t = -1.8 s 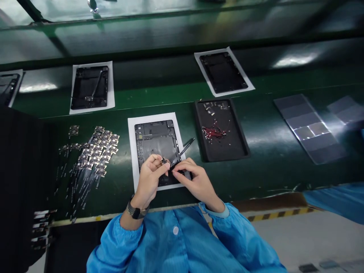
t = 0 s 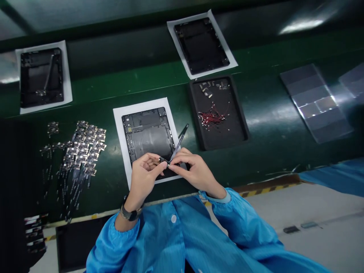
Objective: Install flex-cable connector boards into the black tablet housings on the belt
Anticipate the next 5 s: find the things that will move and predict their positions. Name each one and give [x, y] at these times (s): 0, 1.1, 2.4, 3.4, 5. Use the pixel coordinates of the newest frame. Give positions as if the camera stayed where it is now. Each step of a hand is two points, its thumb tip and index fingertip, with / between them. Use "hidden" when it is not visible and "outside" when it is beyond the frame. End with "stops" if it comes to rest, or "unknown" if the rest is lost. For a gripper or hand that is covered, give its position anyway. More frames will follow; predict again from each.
black tablet housing on white sheet: [149, 143] [149, 143] [152, 149] [94, 63] [34, 68]
black tablet housing on white sheet: [201, 46] [201, 46] [169, 49] [154, 69] [150, 141]
flex-cable connector board: [169, 159] [171, 159] [44, 79] stops
left hand: [169, 162]/[161, 160] [170, 162]/[162, 161] [134, 112]/[134, 111] [78, 35]/[79, 35] unknown
right hand: [168, 164]/[170, 170] [169, 164]/[171, 169] [200, 62]/[197, 61] [171, 78]/[182, 91] [176, 158]/[173, 161]

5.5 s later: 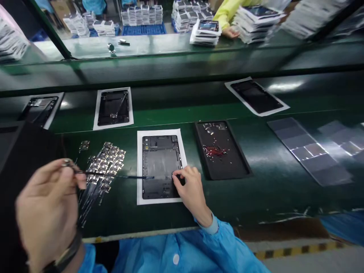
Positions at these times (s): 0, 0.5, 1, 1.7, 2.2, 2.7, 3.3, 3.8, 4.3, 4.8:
black tablet housing on white sheet: [162, 167] [162, 167] [162, 167] [162, 167] [162, 167] [162, 167] [162, 167] [162, 167] [161, 168] [142, 116]
flex-cable connector board: [82, 171] [165, 175] [176, 181] [177, 183] [176, 184] [176, 184] [176, 185] [175, 187] [115, 112] [115, 112]
left hand: [85, 169]/[75, 163] [166, 175]/[160, 169] [175, 179]/[169, 181] [178, 181]/[169, 182] [177, 183]/[170, 185] [178, 183]/[170, 184] [179, 183]/[171, 186] [179, 184]/[172, 186] [149, 138]/[149, 133] [138, 89]/[138, 91]
right hand: [174, 175]/[172, 176] [175, 180]/[171, 183] [175, 185]/[175, 191] [176, 186]/[177, 193] [176, 187]/[179, 195] [176, 187]/[177, 193] [175, 186]/[179, 194] [175, 187]/[179, 195] [186, 169]/[182, 172] [206, 164]/[198, 165]

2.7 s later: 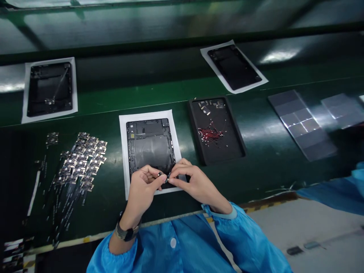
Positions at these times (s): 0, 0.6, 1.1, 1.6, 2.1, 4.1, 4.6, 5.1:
black tablet housing on white sheet: [151, 153] [151, 153] [151, 153] [152, 156] [125, 95] [80, 82] stops
black tablet housing on white sheet: [234, 67] [234, 67] [234, 67] [234, 67] [234, 67] hidden [147, 161] [148, 159]
flex-cable connector board: [167, 175] [167, 176] [167, 178] [82, 92] stops
left hand: [169, 175]/[160, 176] [170, 175]/[162, 178] [170, 176]/[163, 178] [134, 124]/[133, 117] [113, 56]/[114, 59] [56, 186]/[57, 180] [59, 187]/[62, 178] unknown
right hand: [167, 178]/[169, 185] [166, 178]/[170, 185] [166, 178]/[170, 186] [178, 158]/[174, 161] [201, 151]/[192, 153] unknown

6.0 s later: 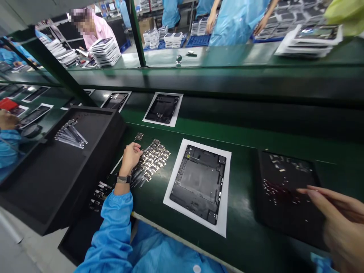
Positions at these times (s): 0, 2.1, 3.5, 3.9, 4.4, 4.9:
flex-cable connector board: [138, 150] [195, 169] [210, 186] [210, 188] [198, 164] [196, 163]
left hand: [141, 151]/[140, 147] [192, 168]/[186, 159] [213, 186]/[208, 181] [214, 189]/[208, 183] [199, 165]/[194, 158] [197, 162]/[191, 158]
right hand: [299, 188]/[307, 187] [231, 189]/[229, 193] [215, 190]/[215, 196] [215, 193]/[215, 197] [227, 192]/[226, 193] [214, 201]/[211, 203]

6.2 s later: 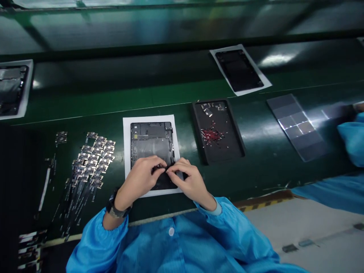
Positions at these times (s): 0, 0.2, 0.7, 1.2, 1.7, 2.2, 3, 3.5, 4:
black tablet housing on white sheet: [152, 155] [152, 155] [152, 155] [152, 155] [152, 155] [152, 155] [152, 155] [152, 155] [145, 147]
flex-cable connector board: [164, 168] [166, 170] [166, 173] [167, 169] [168, 171] [168, 172] [169, 175] [153, 166] [91, 94]
left hand: [164, 168]/[169, 169] [168, 168]/[167, 169] [170, 173]/[168, 173] [170, 171]/[167, 171] [171, 173]/[168, 172] [170, 173]/[168, 173] [173, 174]/[169, 174] [151, 159]/[151, 159] [139, 106]/[139, 110]
right hand: [169, 170]/[167, 176] [168, 172]/[167, 177] [169, 175]/[171, 182] [169, 173]/[169, 177] [168, 174]/[170, 179] [177, 182]/[169, 178] [168, 175]/[172, 180] [180, 162]/[178, 167] [191, 145]/[186, 150]

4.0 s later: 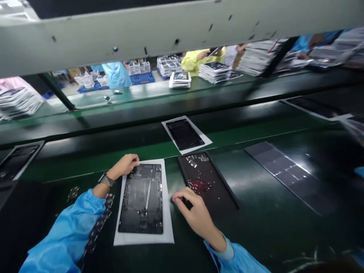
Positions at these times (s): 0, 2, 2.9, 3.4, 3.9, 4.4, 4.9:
black tablet housing on white sheet: [142, 198] [100, 147] stops
black tablet housing on white sheet: [184, 134] hidden [148, 219] stops
flex-cable connector board: hidden hidden hidden hidden [83, 218] [92, 215] [75, 212]
right hand: [176, 197]/[172, 203] [197, 182]/[195, 187] [198, 178]/[200, 179] [199, 174]/[204, 178] [192, 181]/[193, 178] [149, 202]/[150, 200] [142, 210]/[142, 212]

